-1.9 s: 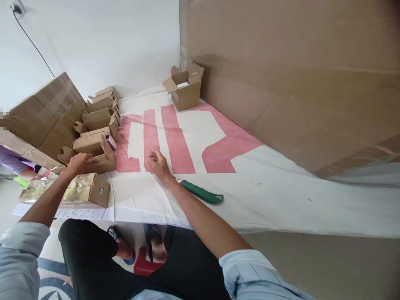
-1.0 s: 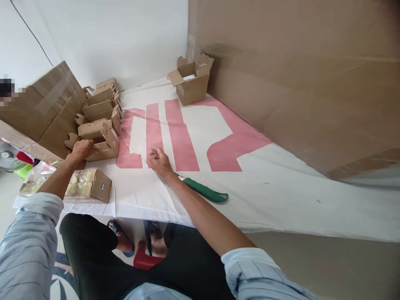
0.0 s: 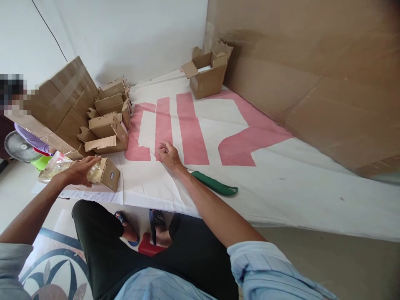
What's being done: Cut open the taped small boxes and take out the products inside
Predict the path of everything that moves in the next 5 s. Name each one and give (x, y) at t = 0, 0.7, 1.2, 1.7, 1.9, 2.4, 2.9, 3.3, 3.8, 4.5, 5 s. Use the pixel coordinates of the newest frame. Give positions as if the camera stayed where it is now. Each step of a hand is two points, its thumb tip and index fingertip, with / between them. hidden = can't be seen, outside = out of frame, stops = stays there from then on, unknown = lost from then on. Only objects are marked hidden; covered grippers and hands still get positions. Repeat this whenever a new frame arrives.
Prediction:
small taped cardboard box: (99, 175) (133, 174) (136, 176) stops
left hand: (90, 185)/(101, 157) (124, 159)/(134, 148) (90, 149)/(128, 150) (123, 186)/(141, 167) (137, 191)/(148, 174) (138, 195)/(147, 179) (132, 207)/(137, 197) (123, 223)/(128, 212) (97, 240)/(105, 227) (93, 247)/(103, 244) (87, 253)/(98, 244)
right hand: (157, 150)/(158, 144) (157, 151)/(157, 145) (157, 152)/(157, 146) (156, 152)/(156, 150) (155, 148)/(156, 148) (134, 191)/(133, 186) (125, 198)/(128, 204) (111, 204)/(119, 212) (95, 232)/(110, 232) (93, 246)/(113, 241) (95, 240)/(108, 246)

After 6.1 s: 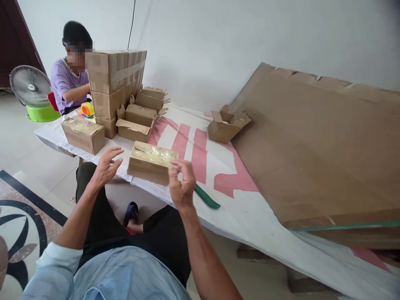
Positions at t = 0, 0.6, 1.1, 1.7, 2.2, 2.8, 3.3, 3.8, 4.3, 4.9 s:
left hand: (123, 159)/(126, 153) (131, 151)/(135, 149) (131, 152)/(132, 150) (130, 156)/(129, 154) (128, 157)/(129, 159) (128, 156)/(128, 157) (130, 154)/(128, 153) (128, 157)/(131, 159) (131, 155)/(132, 156) (135, 165)/(136, 146)
right hand: (169, 166)/(167, 164) (175, 161)/(172, 156) (175, 164)/(174, 155) (151, 163)/(150, 156) (132, 170)/(133, 159) (140, 174)/(140, 151) (139, 173)/(141, 150) (138, 174)/(140, 153) (138, 170)/(141, 152) (134, 156)/(135, 153)

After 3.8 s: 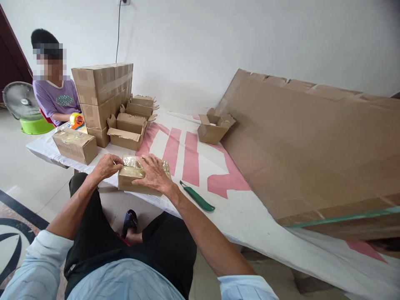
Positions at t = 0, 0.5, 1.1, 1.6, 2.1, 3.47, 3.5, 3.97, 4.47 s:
left hand: (120, 167)/(123, 168) (124, 164)/(125, 165) (127, 174)/(128, 155) (128, 177)/(127, 157) (127, 180)/(124, 158) (123, 169)/(127, 170) (124, 169)/(127, 170) (128, 175)/(132, 166) (126, 172)/(130, 164)
right hand: (131, 183)/(132, 161) (131, 179)/(133, 160) (126, 165)/(128, 161) (124, 165)/(124, 166) (124, 165)/(124, 169) (126, 161)/(128, 164) (126, 160)/(128, 164) (164, 163)/(164, 159) (186, 185)/(188, 183)

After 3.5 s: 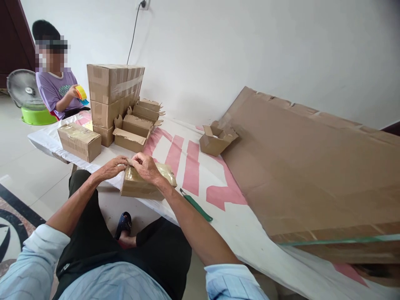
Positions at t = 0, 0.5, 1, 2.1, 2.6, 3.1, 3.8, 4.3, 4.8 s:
green utility knife: (196, 206) (194, 203) (192, 200) (152, 166) (156, 166) (185, 173) (199, 200) (210, 208) (210, 208)
left hand: (128, 169)/(131, 171) (131, 176)/(136, 168) (130, 173)/(134, 166) (129, 177)/(134, 167) (126, 176)/(132, 168) (127, 175)/(136, 166) (133, 176)/(136, 160) (130, 184)/(135, 155) (131, 183)/(134, 161)
right hand: (132, 161)/(133, 165) (168, 168)/(168, 164) (186, 192)/(188, 191) (153, 168)/(151, 168) (155, 167)/(158, 169) (179, 174)/(184, 176) (200, 203)/(197, 199) (165, 185)/(168, 171) (153, 176)/(153, 160)

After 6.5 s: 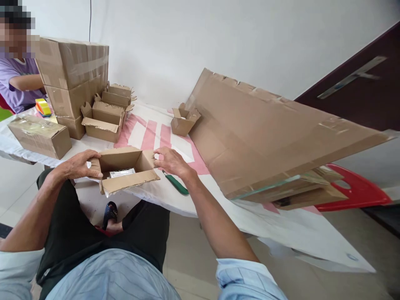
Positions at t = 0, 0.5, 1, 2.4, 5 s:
small taped cardboard box: (126, 171) (125, 173) (122, 172) (119, 167) (119, 167)
white and green drink carton: (123, 173) (120, 175) (120, 166) (127, 140) (132, 127)
left hand: (103, 175)/(103, 159) (111, 189)/(108, 160) (106, 180)/(108, 152) (128, 146)/(128, 129) (130, 138)/(127, 112)
right hand: (156, 162)/(152, 157) (130, 175)/(126, 173) (129, 170)/(125, 164) (118, 149)/(122, 134) unknown

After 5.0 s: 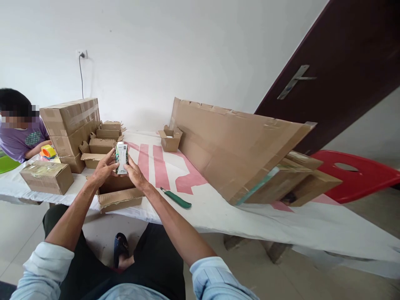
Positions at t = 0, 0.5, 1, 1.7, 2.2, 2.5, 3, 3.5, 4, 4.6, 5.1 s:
small taped cardboard box: (119, 193) (119, 193) (119, 193) (122, 193) (121, 197) (121, 199) (121, 200) (121, 200) (122, 200) (122, 193) (123, 188)
white and green drink carton: (121, 157) (116, 157) (87, 159) (104, 169) (106, 171) (105, 170) (107, 164) (109, 158) stops
open empty cardboard box: (97, 156) (97, 156) (97, 156) (97, 156) (103, 154) (102, 154) (104, 149) (106, 146) stops
left hand: (123, 165)/(119, 145) (121, 169)/(116, 149) (94, 167)/(86, 159) (98, 172)/(104, 167) (103, 174)/(106, 170) (102, 173)/(104, 169) (106, 167)/(107, 163) (109, 161)/(110, 157) (110, 159)/(111, 155) (113, 159)/(110, 160) (109, 208)/(110, 195)

